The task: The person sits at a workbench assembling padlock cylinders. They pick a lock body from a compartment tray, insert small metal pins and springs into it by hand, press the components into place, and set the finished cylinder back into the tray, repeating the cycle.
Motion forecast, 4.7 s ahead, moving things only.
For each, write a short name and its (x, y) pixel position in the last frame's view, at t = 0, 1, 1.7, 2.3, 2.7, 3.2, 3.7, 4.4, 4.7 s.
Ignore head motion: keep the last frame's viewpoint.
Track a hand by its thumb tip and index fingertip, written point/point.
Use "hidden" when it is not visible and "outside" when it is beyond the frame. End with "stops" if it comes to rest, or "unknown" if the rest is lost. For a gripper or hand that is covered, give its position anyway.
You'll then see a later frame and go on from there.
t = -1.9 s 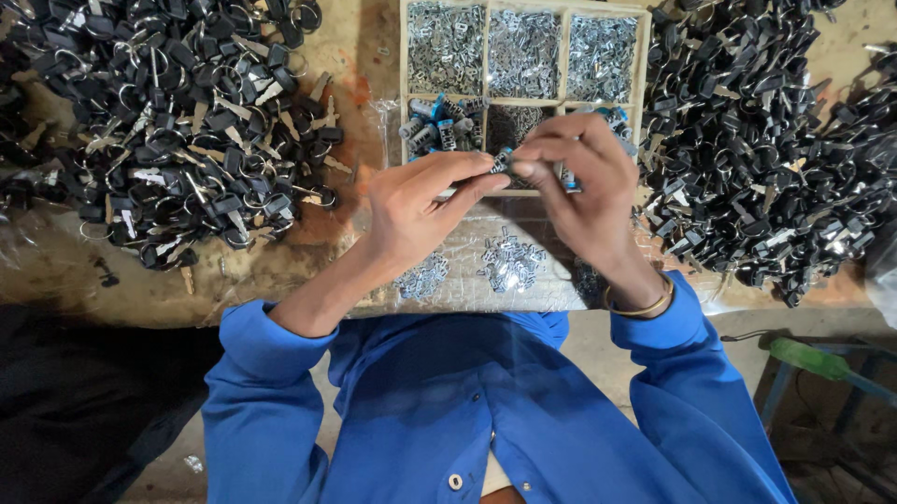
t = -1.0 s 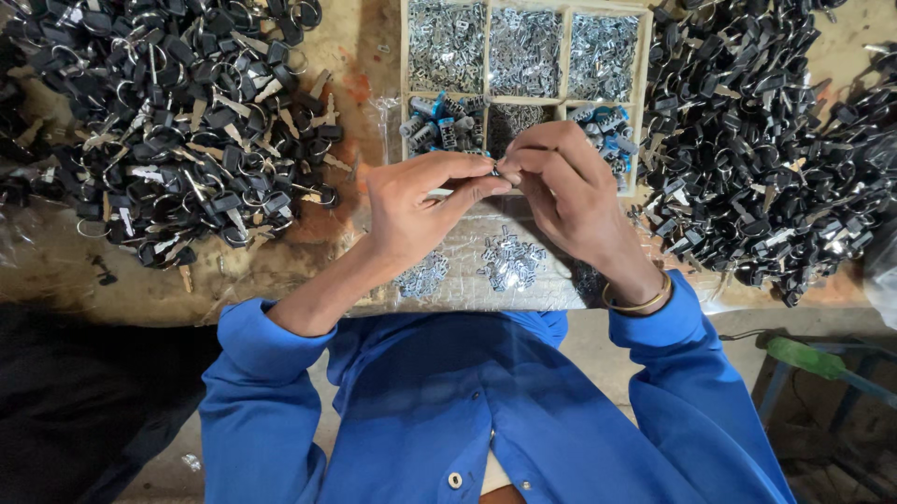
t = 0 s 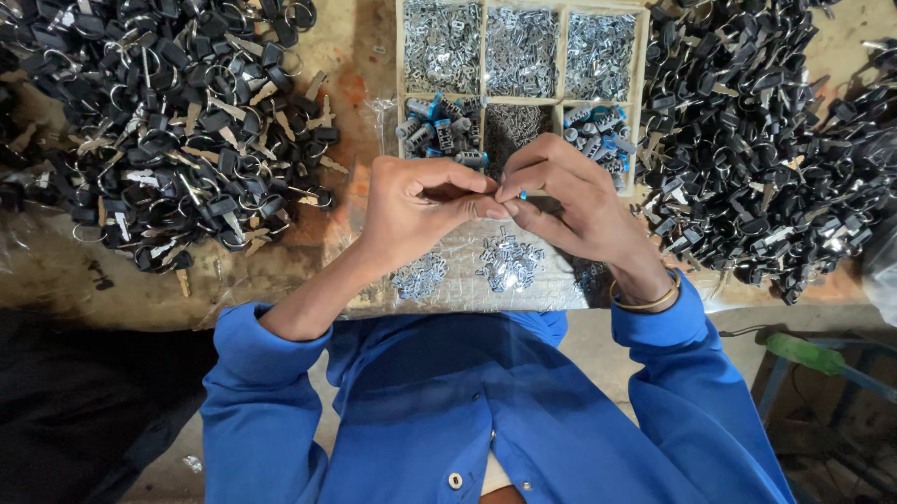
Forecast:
left hand: (493, 204)/(487, 188) (491, 190)/(490, 166) (489, 186)/(485, 164) (488, 185)/(484, 165) (486, 181)/(482, 164) (489, 190)/(483, 175) (485, 183)/(481, 166) stops
right hand: (506, 209)/(507, 191) (512, 167)/(514, 160) (507, 171)/(510, 162) (509, 174)/(513, 162) (521, 174)/(516, 164) (508, 184)/(497, 174) (532, 154)/(518, 133) (522, 162)/(528, 149) (511, 171)/(513, 155)

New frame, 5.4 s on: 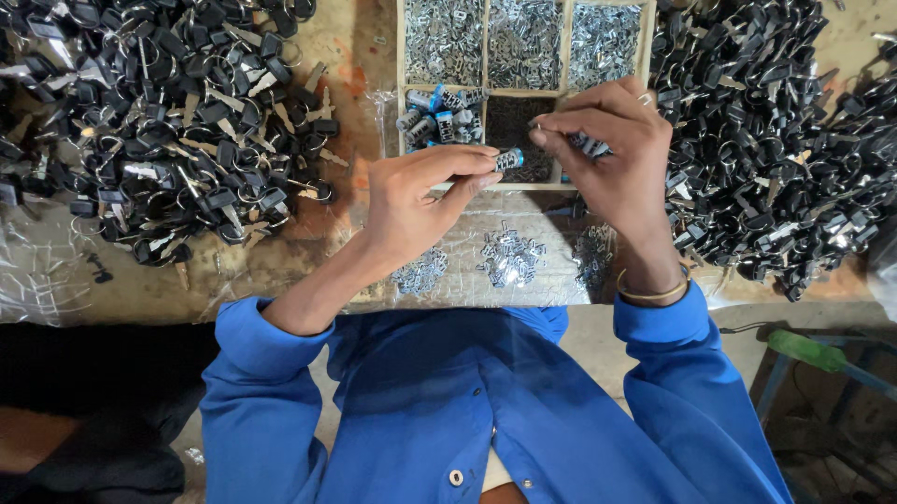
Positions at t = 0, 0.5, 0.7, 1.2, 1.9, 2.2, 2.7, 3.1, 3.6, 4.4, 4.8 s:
grey lock cylinder with blue cap: (509, 160) (512, 167) (508, 168) (499, 167) (505, 161) (501, 162) (500, 161) (501, 152) (475, 229) (424, 322) (454, 318)
left hand: (488, 175)/(488, 161) (491, 180)/(489, 166) (491, 180)/(488, 166) (489, 177)/(488, 162) (486, 175)/(486, 162) (487, 173)/(486, 161) (483, 171)/(485, 159) (483, 166)/(479, 151) (463, 241)/(454, 220) (425, 333)/(413, 318) (451, 328)/(444, 312)
right hand: (531, 139)/(538, 123) (525, 161)/(526, 153) (521, 163)/(511, 157) (515, 167)/(506, 152) (527, 160)/(512, 147) (528, 160)/(514, 151) (522, 163)/(504, 139) (583, 163)/(542, 150) (580, 226)/(591, 210) (445, 330)/(447, 294) (488, 325)/(488, 318)

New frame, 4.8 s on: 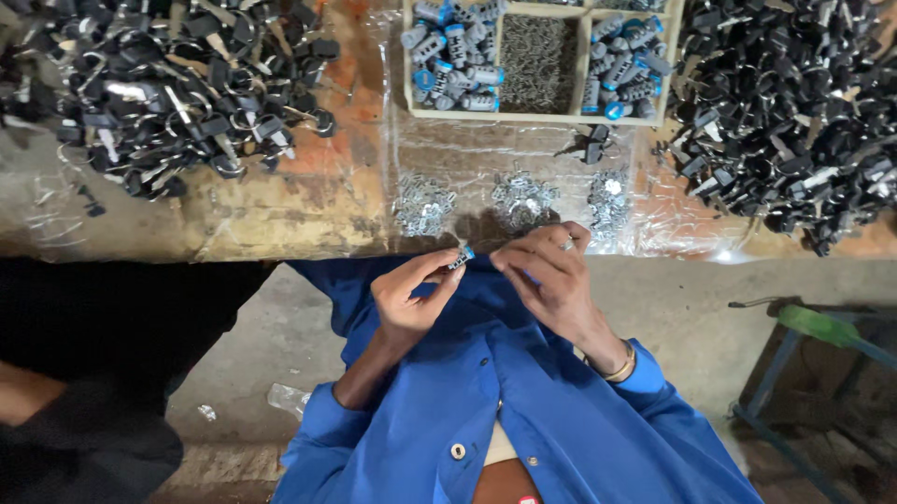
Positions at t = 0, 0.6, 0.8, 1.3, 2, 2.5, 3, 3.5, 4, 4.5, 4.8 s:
grey lock cylinder with blue cap: (461, 256) (489, 250) (492, 250) (488, 252) (486, 251) (488, 248) (469, 251) (440, 249) (464, 252) (469, 245) (435, 244)
left hand: (458, 267)/(452, 250) (478, 266)/(477, 248) (484, 264)/(482, 249) (483, 268)/(478, 248) (483, 265)/(477, 245) (484, 263)/(479, 244) (464, 264)/(456, 251) (438, 263)/(428, 247) (461, 265)/(454, 248) (462, 264)/(457, 250) (434, 261)/(425, 245)
right hand: (497, 265)/(498, 256) (498, 262)/(510, 244) (510, 267)/(509, 253) (565, 244)/(592, 216) (555, 258)/(565, 247) (514, 265)/(516, 256) (486, 260)/(482, 241) (460, 267)/(455, 224) (493, 259)/(492, 250) (475, 259)/(482, 249) (467, 243)/(464, 215)

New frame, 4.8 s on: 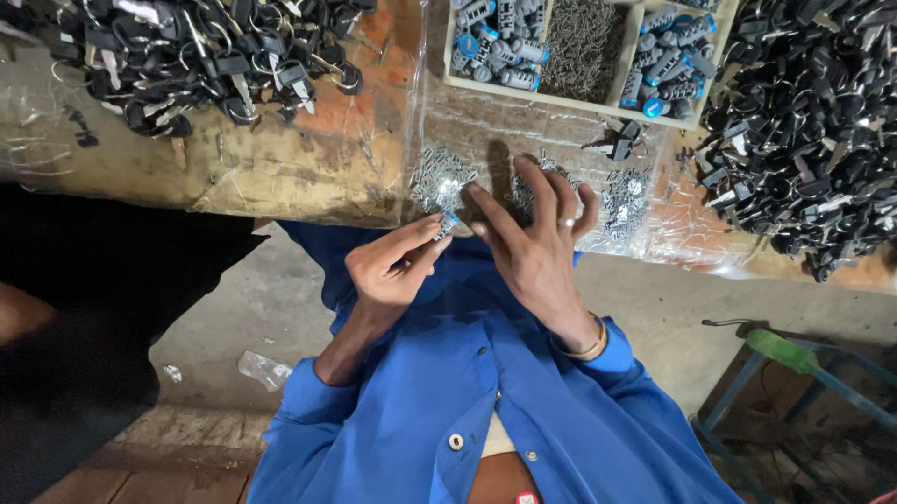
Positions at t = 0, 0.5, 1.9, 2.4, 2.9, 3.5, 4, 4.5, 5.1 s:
grey lock cylinder with blue cap: (446, 224) (471, 230) (490, 239) (493, 234) (502, 243) (500, 234) (501, 233) (500, 242) (498, 253)
left hand: (442, 241)/(436, 223) (465, 247)/(462, 228) (486, 252)/(482, 233) (483, 252)/(482, 231) (494, 254)/(492, 238) (488, 250)/(489, 226) (487, 249)/(489, 232) (498, 283)/(514, 271) (494, 261)/(493, 246)
right hand: (479, 227)/(482, 197) (499, 256)/(504, 250) (547, 270)/(551, 263) (501, 252)/(518, 241) (535, 244)/(535, 219) (552, 283)/(550, 264) (507, 248)/(520, 244) (516, 280)/(530, 256) (610, 192)/(629, 170)

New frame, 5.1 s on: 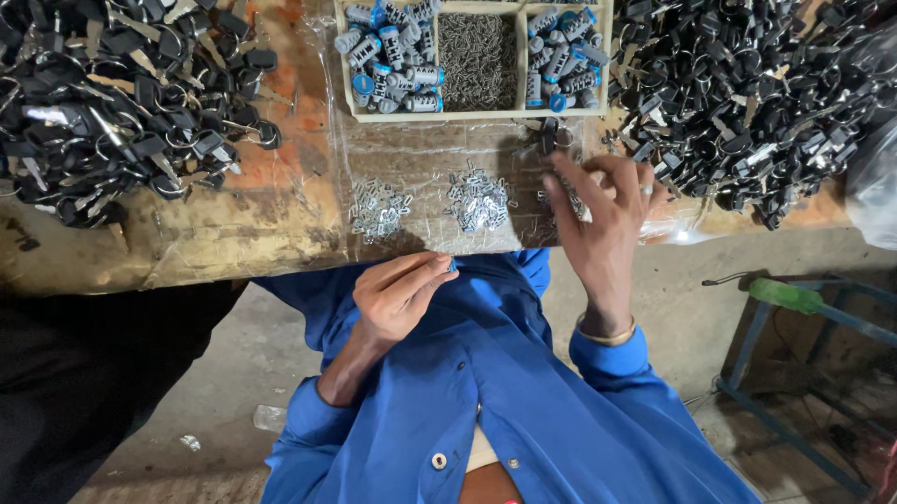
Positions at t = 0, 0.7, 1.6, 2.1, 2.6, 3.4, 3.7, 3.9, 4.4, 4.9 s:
grey lock cylinder with blue cap: (451, 263) (457, 263) (513, 342) hidden hidden hidden hidden hidden hidden hidden
grey lock cylinder with blue cap: hidden hidden hidden hidden hidden hidden (537, 77) (454, 42) (458, 70) (467, 60)
black-headed keys on a ring: (547, 136) (525, 247) hidden hidden hidden hidden hidden hidden hidden hidden
black-headed keys on a ring: hidden hidden hidden hidden (741, 141) (601, 141) (549, 141) (556, 131) (545, 133) (534, 135)
left hand: (451, 272)/(443, 258) (452, 265)/(446, 253) (461, 273)/(445, 259) (469, 281)/(457, 260) (469, 158)/(465, 139) (565, 113)/(553, 93) (534, 89)/(533, 60) (450, 63)/(476, 12) (467, 84)/(460, 51) (460, 80)/(457, 43)
right hand: (544, 183)/(555, 160) (521, 261)/(541, 231) (553, 321)/(539, 317) (678, 130)/(708, 105) (728, 129)/(738, 119) (634, 156)/(650, 172) (551, 148)/(568, 134) (544, 142)/(557, 132) (495, 85)/(498, 70) (491, 44)/(503, 28)

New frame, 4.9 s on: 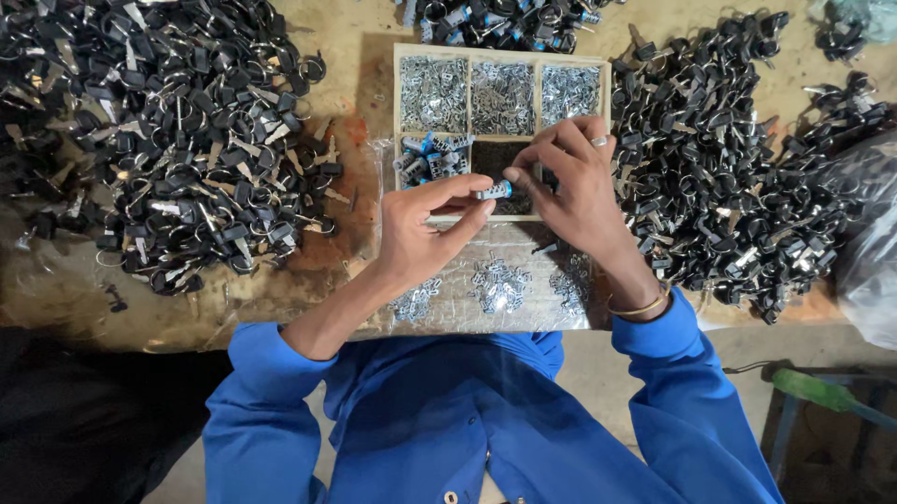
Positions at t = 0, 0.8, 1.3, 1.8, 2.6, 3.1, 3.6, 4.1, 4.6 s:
right hand: (512, 175)/(522, 165) (506, 189)/(500, 179) (500, 197)/(495, 186) (512, 176)/(513, 161) (502, 198)/(499, 184) (502, 198)/(499, 182) (504, 198)/(499, 186) (513, 190)/(513, 179) (513, 192)/(504, 181)

